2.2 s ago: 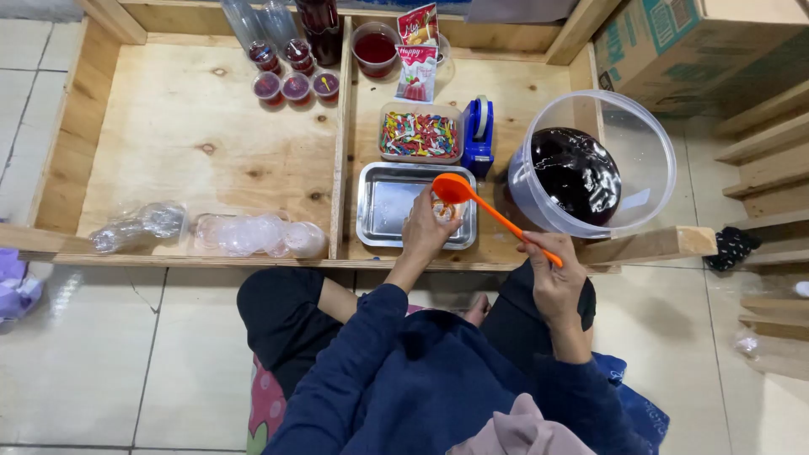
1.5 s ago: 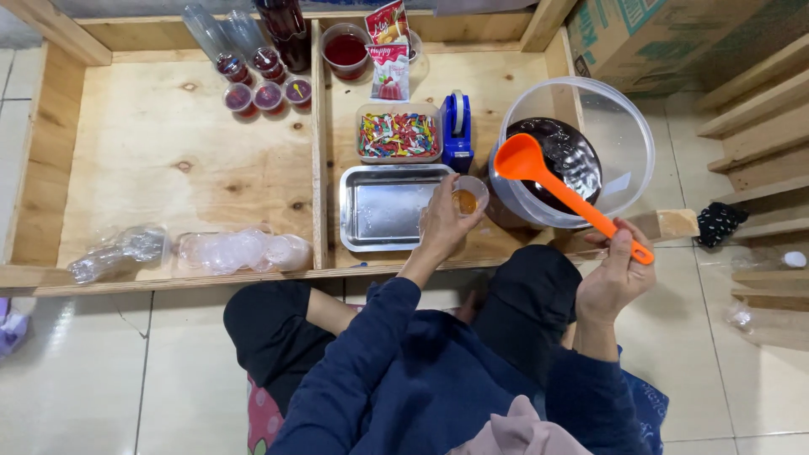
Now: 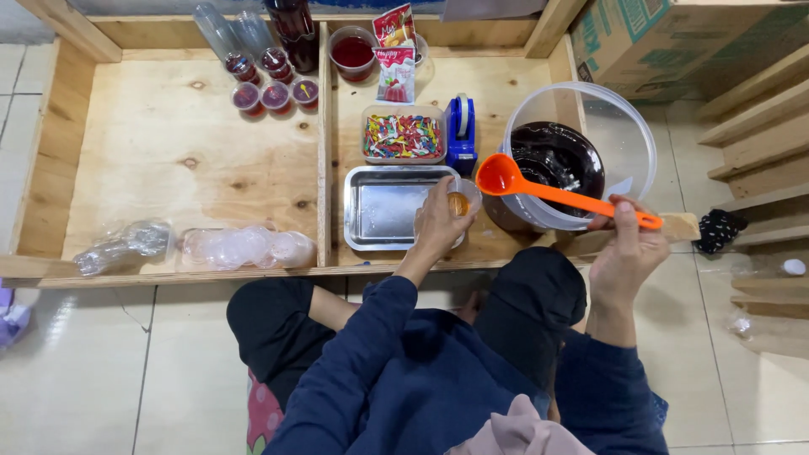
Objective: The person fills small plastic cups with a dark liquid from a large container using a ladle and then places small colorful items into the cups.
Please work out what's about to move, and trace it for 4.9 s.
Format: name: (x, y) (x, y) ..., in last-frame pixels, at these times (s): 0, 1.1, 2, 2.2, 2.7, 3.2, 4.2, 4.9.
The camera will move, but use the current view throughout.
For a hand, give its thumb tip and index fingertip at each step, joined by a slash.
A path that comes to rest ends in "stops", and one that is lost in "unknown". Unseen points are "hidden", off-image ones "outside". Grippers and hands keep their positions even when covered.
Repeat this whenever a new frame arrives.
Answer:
orange plastic ladle: (556, 195) (482, 221) (561, 193) (575, 193) (589, 187) (496, 201) (474, 219) (549, 186)
small clear plastic cup: (460, 200) (449, 205) (452, 205) (456, 205) (464, 201) (442, 200) (443, 201) (445, 208)
left hand: (476, 212)/(452, 179) (467, 220)/(440, 182) (467, 222)/(441, 182) (472, 221)/(445, 185) (478, 219)/(454, 180) (458, 219)/(432, 178) (461, 217)/(432, 179) (460, 223)/(434, 188)
right hand: (623, 202)/(613, 199) (512, 265)/(511, 258) (605, 195)/(599, 191) (635, 200)/(626, 198) (665, 205)/(657, 203) (551, 215)/(546, 206) (510, 264)/(508, 255) (578, 196)/(574, 191)

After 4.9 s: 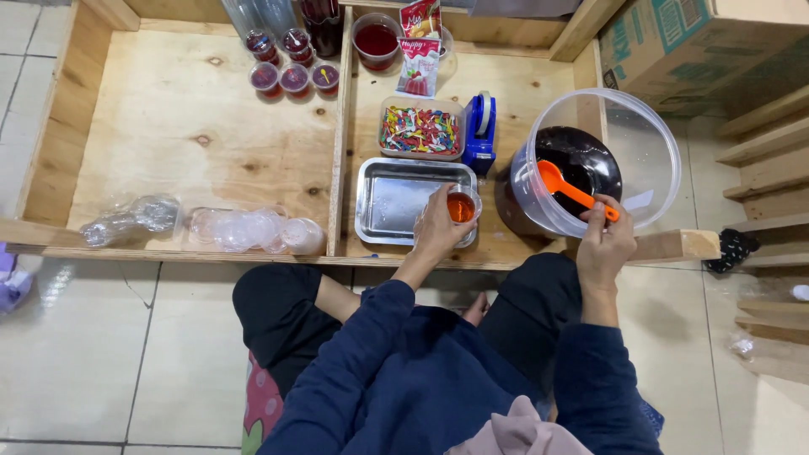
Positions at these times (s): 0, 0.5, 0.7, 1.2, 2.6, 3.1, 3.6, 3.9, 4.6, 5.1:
orange plastic ladle: (571, 192) (601, 198) (619, 199) (526, 209) (575, 198) (620, 198) (536, 206) (492, 208) (455, 226) (466, 210)
small clear plastic cup: (461, 206) (468, 208) (468, 206) (455, 205) (480, 204) (476, 208) (460, 205) (444, 207) (427, 211) (422, 212)
left hand: (476, 223)/(452, 185) (480, 228)/(457, 186) (481, 226)/(458, 184) (470, 226)/(447, 184) (494, 223)/(469, 182) (489, 226)/(466, 186) (475, 225)/(452, 184) (460, 223)/(436, 186) (442, 226)/(416, 192) (435, 227)/(412, 194)
right hand: (601, 205)/(596, 199) (663, 215)/(651, 209) (695, 225)/(684, 220) (588, 229)/(582, 220) (608, 207)/(603, 200) (698, 222)/(689, 221) (599, 222)/(593, 216) (533, 240)/(529, 232) (470, 274)/(466, 264) (482, 252)/(478, 243)

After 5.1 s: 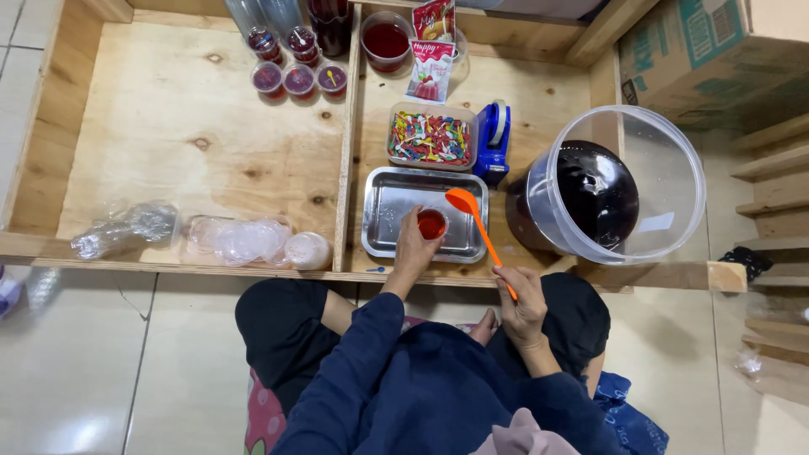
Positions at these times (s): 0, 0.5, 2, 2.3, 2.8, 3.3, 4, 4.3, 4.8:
orange plastic ladle: (482, 230) (473, 227) (470, 218) stops
clear round cup lid: hidden hidden hidden hidden hidden hidden (223, 251) (301, 239) (443, 232)
left hand: (445, 242)/(421, 206) (442, 240)/(421, 206) (434, 242)/(419, 212) (383, 253)/(376, 250) (244, 258)/(234, 257) (270, 249)/(251, 234) (224, 239)/(223, 233) (304, 231)/(304, 223) (439, 246)/(439, 240)
right hand: (499, 277)/(495, 267) (475, 271)/(471, 256) (466, 275)/(465, 262) (406, 267)/(405, 257) (268, 281)/(261, 277) (266, 256)/(270, 249) (302, 235)/(294, 225) (366, 229)/(360, 212) (463, 233)/(460, 220)

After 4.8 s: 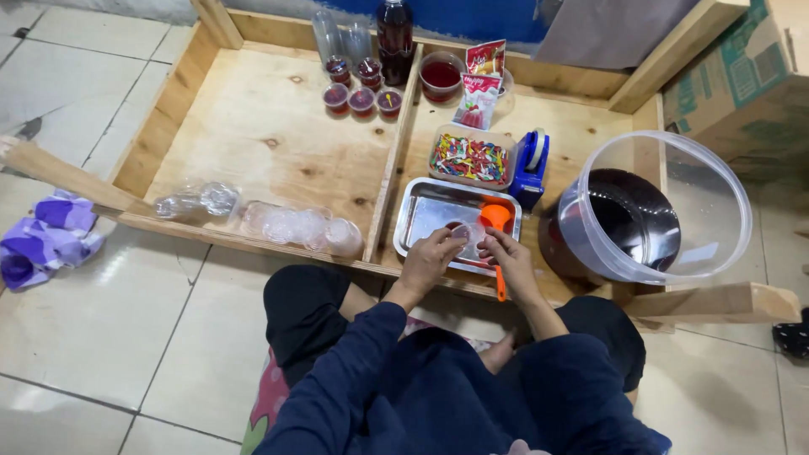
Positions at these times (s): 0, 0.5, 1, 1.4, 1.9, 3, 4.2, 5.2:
clear round cup lid: (469, 236) (459, 232) (458, 231) (454, 233) (455, 233) (455, 232) (453, 234) (449, 237)
left hand: (463, 248)/(464, 242) (461, 249)/(456, 231) (460, 242)/(440, 220) (457, 242)/(439, 224) (458, 244)/(440, 222) (455, 247)/(443, 220) (450, 250)/(443, 224) (442, 245)/(436, 225)
right hand: (488, 240)/(487, 229) (475, 238)/(480, 227) (473, 237)/(473, 225) (470, 235)/(469, 225) (470, 236)/(469, 224) (460, 246)/(465, 220) (457, 249)/(458, 218) (451, 256)/(451, 220)

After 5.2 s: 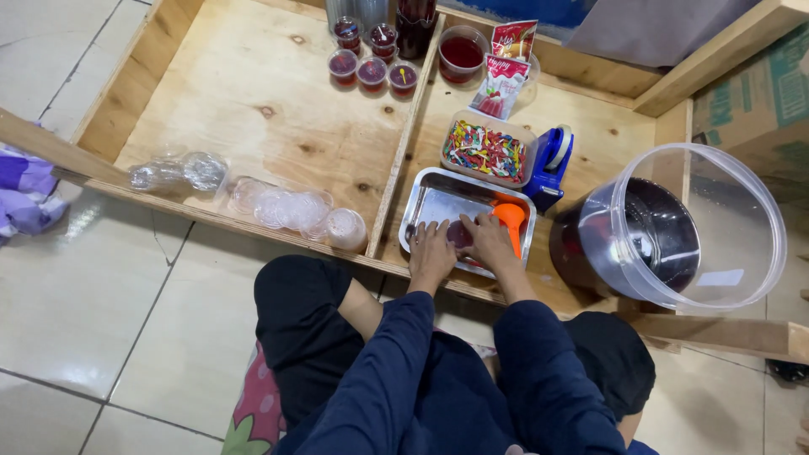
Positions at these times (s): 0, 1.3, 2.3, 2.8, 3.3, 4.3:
left hand: (452, 244)/(447, 221) (454, 246)/(449, 223) (446, 243)/(448, 218) (453, 251)/(449, 220) (449, 246)/(451, 217) (447, 227)/(455, 216)

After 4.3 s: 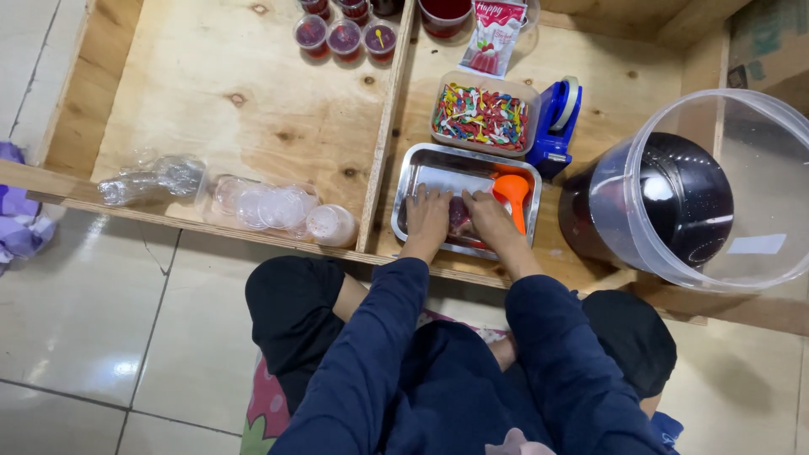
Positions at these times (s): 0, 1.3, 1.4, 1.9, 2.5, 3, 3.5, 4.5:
left hand: (442, 208)/(450, 194) (447, 205)/(453, 193) (448, 202)/(455, 194) (446, 217)/(449, 193) (453, 220)/(453, 189) (443, 213)/(456, 189) (476, 177)/(471, 151) (460, 174)/(466, 145)
right hand: (457, 234)/(463, 197) (466, 225)/(469, 196) (463, 228)/(470, 196) (468, 224)/(477, 199) (469, 223)/(466, 192) (466, 226)/(469, 190) (499, 157)/(499, 153) (486, 151)/(480, 152)

